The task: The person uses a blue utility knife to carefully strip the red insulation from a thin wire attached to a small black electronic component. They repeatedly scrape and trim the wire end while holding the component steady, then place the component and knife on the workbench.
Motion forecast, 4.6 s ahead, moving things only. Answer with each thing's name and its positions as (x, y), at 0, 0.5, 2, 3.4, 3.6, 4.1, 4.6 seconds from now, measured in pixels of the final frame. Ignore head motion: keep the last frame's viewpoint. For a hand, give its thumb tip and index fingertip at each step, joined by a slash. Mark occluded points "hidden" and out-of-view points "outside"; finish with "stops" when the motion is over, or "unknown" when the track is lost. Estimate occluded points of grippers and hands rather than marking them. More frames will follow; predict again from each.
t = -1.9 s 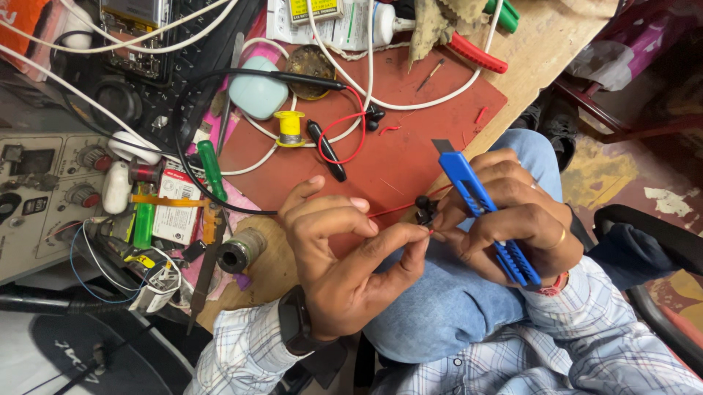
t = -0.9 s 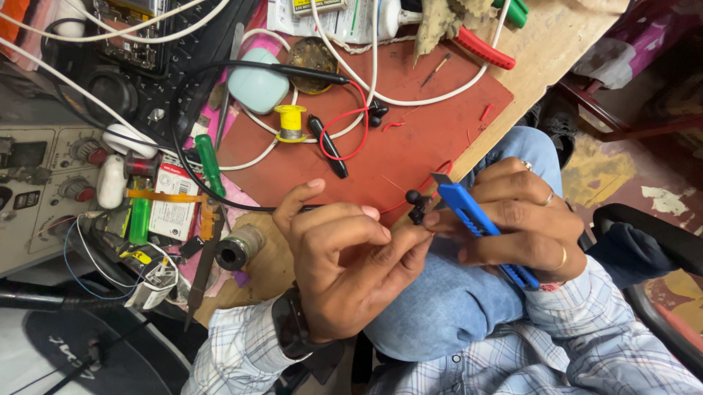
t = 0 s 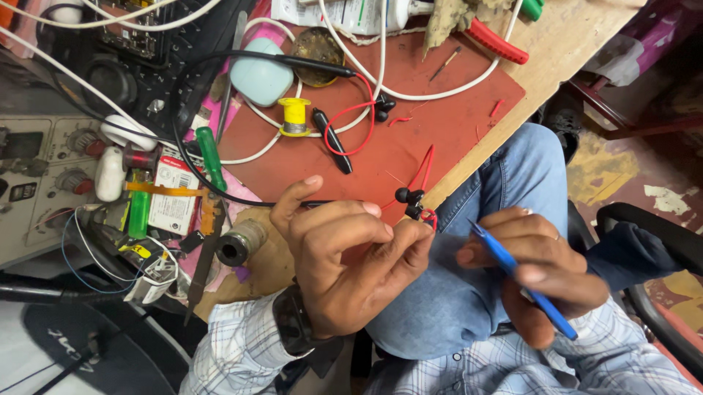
blue utility knife: (524, 280) (512, 287) (521, 289) (537, 237) (505, 229) (501, 229) (498, 228)
black earbud with red wire: (413, 205) (415, 205) (417, 215) (419, 218) (429, 216) (437, 217) (436, 216)
left hand: (416, 223)/(414, 232) (424, 226)/(417, 239) (421, 233)/(412, 281) (420, 240)/(409, 283) (418, 241)/(403, 285) (427, 246)/(417, 269) (419, 244)/(414, 269)
right hand: (543, 354)/(518, 271) (510, 309)/(493, 256) (518, 306)/(490, 257) (465, 255)/(483, 252) (447, 241)/(487, 245) (445, 240)/(496, 246) (440, 239)/(492, 244)

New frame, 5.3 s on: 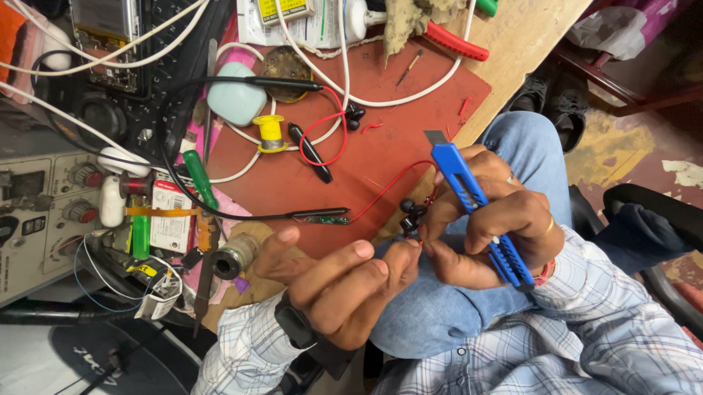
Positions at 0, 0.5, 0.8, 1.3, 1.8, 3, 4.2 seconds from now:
blue utility knife: (479, 211) (489, 208) (491, 204) (492, 198) (478, 212) (492, 211) (487, 217)
black earbud with red wire: (411, 216) (417, 218) (416, 216) (418, 215) (413, 213) (418, 213) (417, 203)
left hand: (407, 249)/(403, 263) (413, 244)/(396, 242) (421, 247)/(407, 236) (411, 242)/(398, 223) (404, 242)/(393, 223) (412, 244)/(402, 224) (402, 240)/(396, 218)
right hand: (425, 239)/(481, 232) (429, 240)/(489, 227) (434, 233)/(489, 224) (434, 226)/(486, 214) (415, 230)/(468, 226) (420, 226)/(489, 250) (424, 231)/(461, 251)

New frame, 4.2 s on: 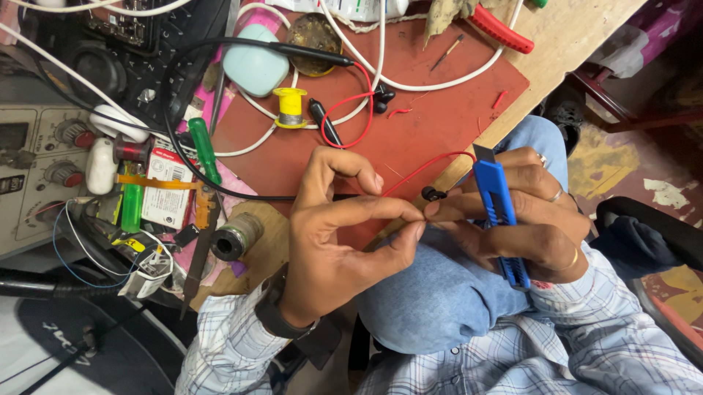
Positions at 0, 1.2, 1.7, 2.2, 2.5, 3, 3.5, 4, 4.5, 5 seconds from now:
blue utility knife: (502, 218) (467, 215) (507, 195) (495, 206) (493, 197) (514, 173) (518, 171) (518, 176) stops
black earbud with red wire: (432, 199) (424, 197) (431, 200) (435, 196) (431, 206) (441, 211) (440, 209) (442, 218) (440, 217) (436, 207)
left hand: (413, 235)/(411, 211) (406, 217)/(402, 195) (413, 224)/(408, 203) (417, 225)/(410, 204) (418, 226)/(408, 211) (436, 236)/(431, 208) (428, 219)/(425, 207) (429, 217)/(428, 204) (424, 214)/(421, 202) (423, 213)/(425, 200)
right hand: (435, 227)/(473, 251) (441, 249)/(458, 236) (441, 204)/(504, 217) (424, 218)/(481, 231) (440, 227)/(492, 220) (459, 218)/(518, 193) (462, 210)/(522, 189) (460, 215)/(521, 193) stops

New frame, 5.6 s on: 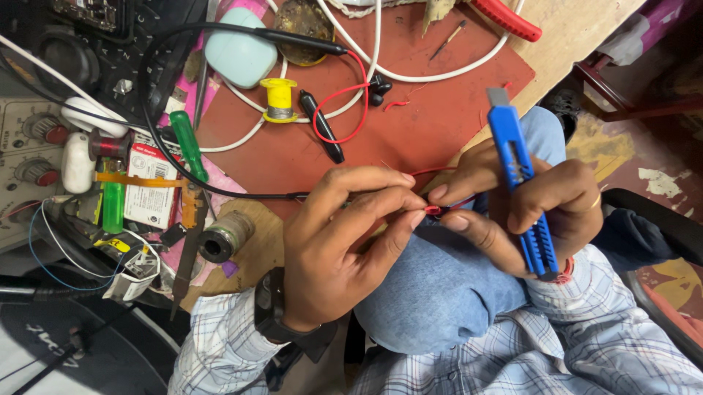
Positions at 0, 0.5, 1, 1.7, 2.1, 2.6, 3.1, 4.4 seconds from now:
blue utility knife: (523, 184) (509, 183) (513, 179) (514, 171) (519, 177) (493, 198) (495, 194) (514, 169)
left hand: (414, 209)/(409, 191) (412, 208)/(407, 194) (415, 205)/(411, 192) (420, 217)/(409, 190) (417, 212)/(404, 190) (418, 209)/(394, 195) (419, 208)/(382, 226) (420, 222)/(402, 219)
right hand: (456, 214)/(518, 206) (448, 210)/(507, 202) (452, 206)/(511, 195) (457, 205)/(515, 189) (455, 208)/(514, 191) (436, 205)/(490, 214) (451, 236)/(494, 218) (458, 210)/(516, 183)

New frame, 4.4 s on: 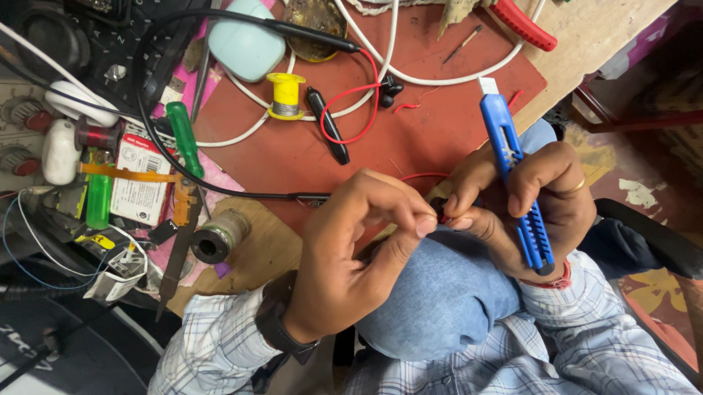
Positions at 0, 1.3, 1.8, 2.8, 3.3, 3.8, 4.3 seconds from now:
blue utility knife: (517, 178) (509, 196) (499, 202) (500, 197) stops
black earbud with red wire: (439, 211) (431, 219) (426, 222) (431, 227) (430, 227) (430, 217) (429, 211)
left hand: (422, 228)/(405, 224) (424, 233)/(420, 214) (422, 234)/(415, 219) (420, 239)/(422, 226) stops
right hand: (460, 216)/(519, 192) (446, 223)/(506, 213) (442, 228)/(494, 219) unknown

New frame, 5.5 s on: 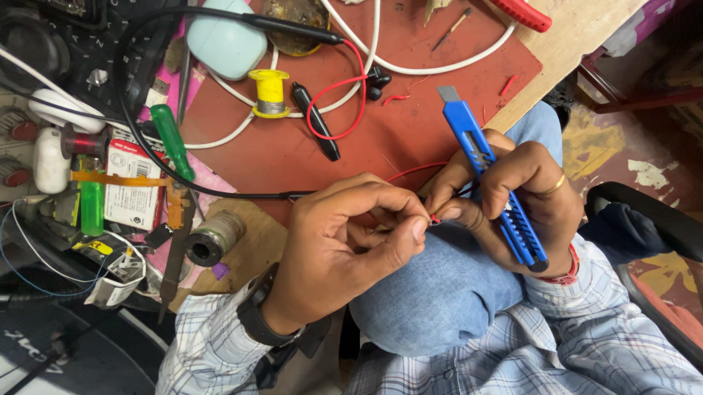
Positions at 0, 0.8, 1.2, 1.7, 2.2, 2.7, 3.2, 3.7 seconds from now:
blue utility knife: (493, 180) (514, 165) (521, 163) (528, 159) (513, 176) (516, 175) (561, 155) (429, 62)
black earbud with red wire: (431, 214) (434, 206) (432, 194) (435, 190) (431, 193) (437, 203) (439, 208) (447, 221)
left hand: (420, 227)/(421, 216) (408, 212)/(413, 191) (399, 203)/(416, 193) (399, 202)/(416, 193) (404, 207)/(409, 187) (408, 211)/(417, 194) (419, 224)/(412, 202) (414, 240)/(419, 218)
right hand: (442, 209)/(490, 197) (463, 195)/(511, 179) (453, 208)/(514, 178) (458, 196)/(523, 175) (445, 205)/(507, 193) (451, 211)/(514, 191) (494, 201)/(540, 165) (529, 130)/(529, 104)

